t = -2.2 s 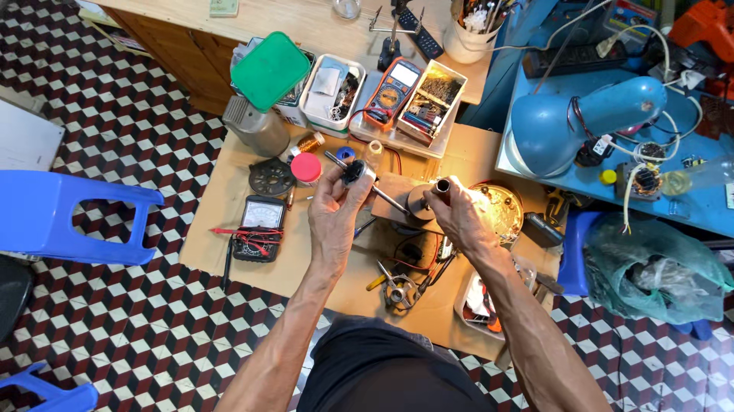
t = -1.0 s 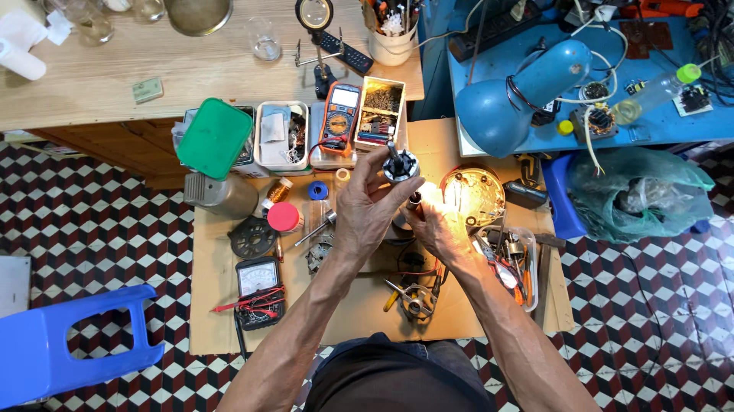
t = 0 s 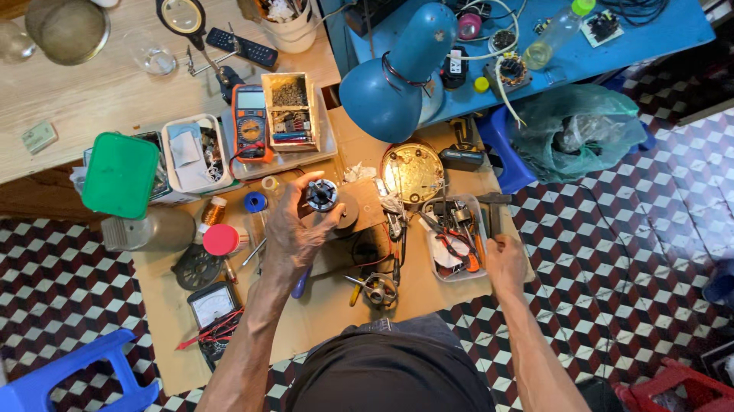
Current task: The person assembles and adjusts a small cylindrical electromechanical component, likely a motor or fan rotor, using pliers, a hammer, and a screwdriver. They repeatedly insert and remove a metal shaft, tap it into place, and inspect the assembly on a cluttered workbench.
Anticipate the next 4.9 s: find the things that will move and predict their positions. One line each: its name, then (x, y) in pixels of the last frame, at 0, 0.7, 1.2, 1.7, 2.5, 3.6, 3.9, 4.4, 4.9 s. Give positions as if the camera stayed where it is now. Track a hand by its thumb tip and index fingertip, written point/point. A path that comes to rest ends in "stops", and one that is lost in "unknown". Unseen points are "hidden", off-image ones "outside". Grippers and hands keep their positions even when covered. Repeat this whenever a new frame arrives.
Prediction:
metal motor rotor with long shaft: (321, 195) (319, 198) (314, 191) (230, 219) (272, 247) (398, 254) (402, 258) (372, 274) (373, 250)
hammer with wooden handle: (494, 220) (500, 228) (531, 242) (428, 274) (382, 261) (499, 230) stops
left hand: (343, 208)/(320, 175) (338, 216)/(316, 180) (332, 209)/(309, 177) (220, 221)/(242, 208) (258, 250)/(280, 240) (399, 245)/(406, 252) (400, 248)/(410, 258) (366, 273)/(373, 276) (373, 253)/(378, 251)
right hand: (488, 231)/(496, 230) (487, 226)/(499, 226) (516, 253)/(524, 258) (438, 293)/(441, 278) (392, 274)/(397, 263) (450, 259)/(448, 246) (418, 271)/(426, 263) (423, 235)/(431, 222) (432, 223)/(442, 220)

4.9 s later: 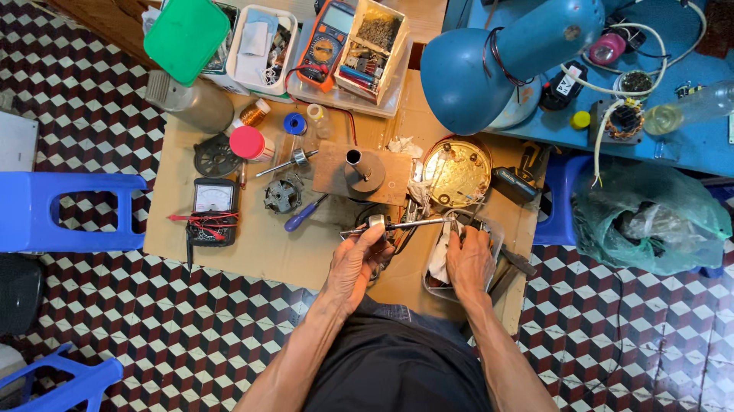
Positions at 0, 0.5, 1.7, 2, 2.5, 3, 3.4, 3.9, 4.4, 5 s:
metal motor rotor with long shaft: (377, 227) (387, 222) (405, 221) (406, 221) (410, 222) (410, 229) (409, 228) (405, 236) stops
red and black handled pliers: (455, 230) (461, 239) (442, 239) (443, 242) (445, 246) (448, 254) stops
left hand: (375, 229)/(381, 230) (389, 233)/(386, 211) (408, 232)/(402, 211) (411, 235)/(404, 211) (419, 239)/(407, 207) (424, 244)/(416, 215) (423, 244)/(408, 213) (417, 250)/(407, 223) (416, 246)/(398, 219) (420, 248)/(406, 218)
right hand: (448, 232)/(460, 234) (449, 241)/(463, 238) (446, 260)/(446, 232) (445, 259)/(445, 229) (439, 259)/(449, 255) (442, 265)/(451, 256) (440, 263)/(453, 265) (436, 269)/(447, 267) (438, 265)/(453, 265) (444, 266)/(458, 264)

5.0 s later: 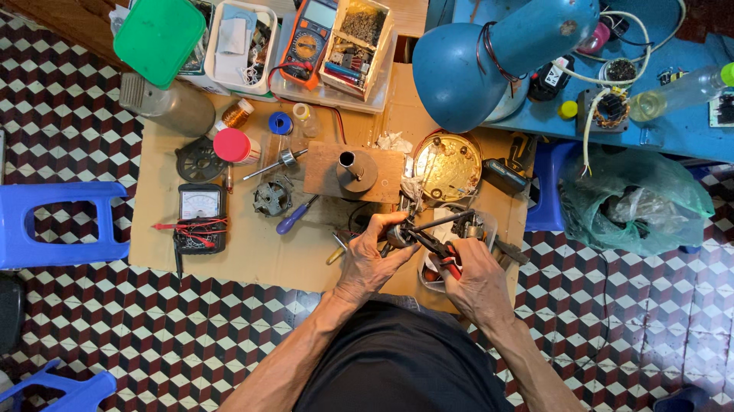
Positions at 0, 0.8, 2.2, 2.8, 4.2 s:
metal motor rotor with long shaft: (400, 235) (396, 223) (429, 228) (430, 227) (401, 263)
red and black handled pliers: (443, 253) (461, 246) hidden hidden (447, 250)
left hand: (417, 246)/(402, 217) (408, 233)/(398, 212) (428, 246)/(427, 208) (418, 232)/(419, 212) (386, 243)/(393, 232)
right hand: (441, 263)/(455, 259) (455, 256)/(470, 265) (425, 246)/(438, 215) (418, 247)/(437, 214) (398, 292)/(407, 273)

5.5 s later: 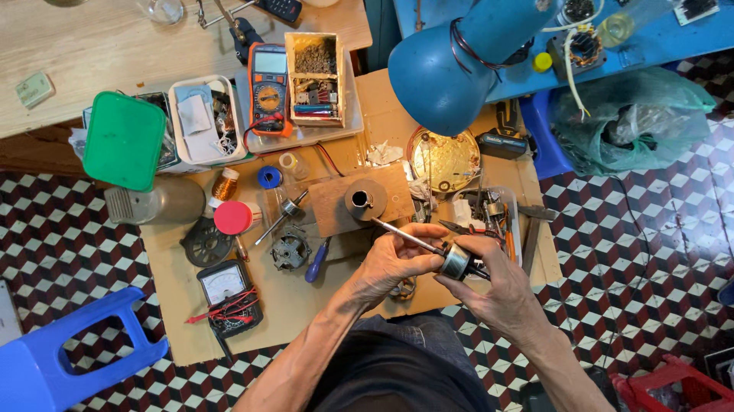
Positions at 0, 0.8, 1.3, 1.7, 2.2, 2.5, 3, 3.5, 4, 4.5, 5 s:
metal motor rotor with long shaft: (455, 262) (459, 256) (472, 261) (473, 268) (493, 287) (502, 297) (586, 313) (549, 282) (538, 241) (529, 240) (426, 189)
small black star-shaped spacer: (444, 250) (444, 251) (418, 242) (418, 250) (434, 270) (441, 274) (442, 209) (443, 165) stops
left hand: (437, 262)/(441, 234) (438, 267)/(442, 246) (412, 253)/(417, 233) (420, 265)/(422, 243) (434, 286)/(435, 266) (444, 292)/(443, 271) (371, 239)/(372, 224) (451, 168)/(444, 146) (444, 174)/(438, 152) (373, 251)/(376, 249) (372, 216)/(347, 180)
right hand: (441, 284)/(458, 242) (455, 273)/(455, 251) (462, 282)/(469, 247) (463, 292)/(468, 254) (489, 297)/(488, 278) (490, 318)/(503, 276) (581, 307)/(572, 300) (543, 280)/(547, 272) (533, 247)/(540, 230) (520, 262)/(534, 227) (412, 218)/(439, 168)

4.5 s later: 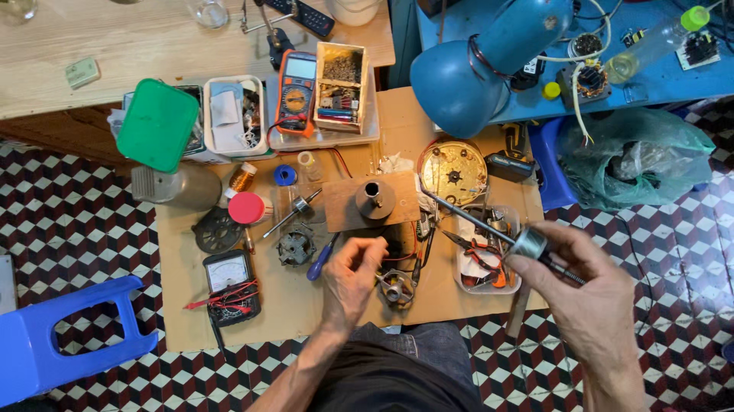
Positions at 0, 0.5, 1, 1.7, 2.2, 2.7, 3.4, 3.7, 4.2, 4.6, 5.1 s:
metal motor rotor with long shaft: (529, 246) (436, 179) (390, 166) (379, 179) (368, 187) (368, 188) (382, 179) (390, 177) stops
hammer with wooden handle: (520, 307) (520, 307) (520, 307) (520, 307) (520, 307) (531, 269) (327, 312) (95, 403) hidden hidden hidden
left hand: (378, 246)/(381, 247) (381, 212)/(361, 175) (390, 195)/(376, 173) (396, 195)/(372, 154) (398, 198)/(367, 161) (403, 192)/(377, 175) (409, 178)/(387, 166) (416, 183)/(392, 163) stops
right hand: (519, 265)/(534, 235) (421, 203)/(449, 163) (368, 191)/(406, 158) (543, 156)/(537, 143) (518, 262)/(540, 269) (516, 250)/(516, 261) (466, 243)/(475, 216) (426, 223)/(438, 193) (497, 225)/(517, 180) (490, 213)/(514, 154) (450, 218)/(475, 172)

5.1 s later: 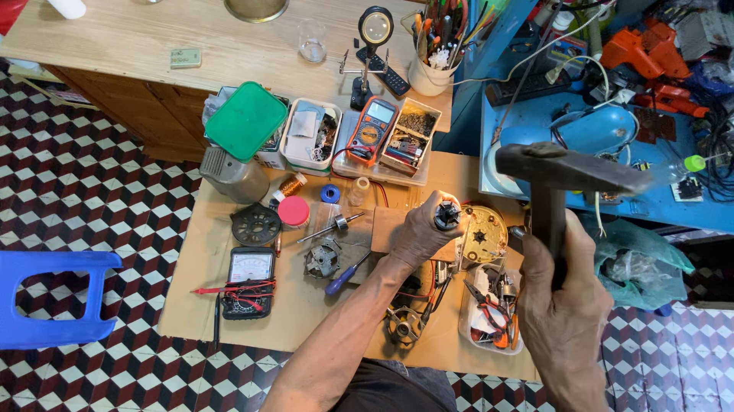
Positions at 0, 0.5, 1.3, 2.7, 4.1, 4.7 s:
metal motor rotor with long shaft: (446, 214) (444, 214) (445, 215) (443, 215) (444, 216) (424, 188)
hammer with wooden handle: (549, 212) (554, 223) (464, 327) (449, 359) (507, 256) (545, 380)
left hand: (466, 224)/(451, 204) (469, 226)/(450, 206) (452, 224)/(447, 195) (434, 237)/(426, 194) (457, 235)/(448, 202) (436, 206)/(433, 185)
right hand: (533, 246)/(556, 217) (539, 253)/(563, 222) (461, 345)/(471, 334) (444, 377)/(457, 375) (490, 281)/(513, 259) (528, 393)/(543, 397)

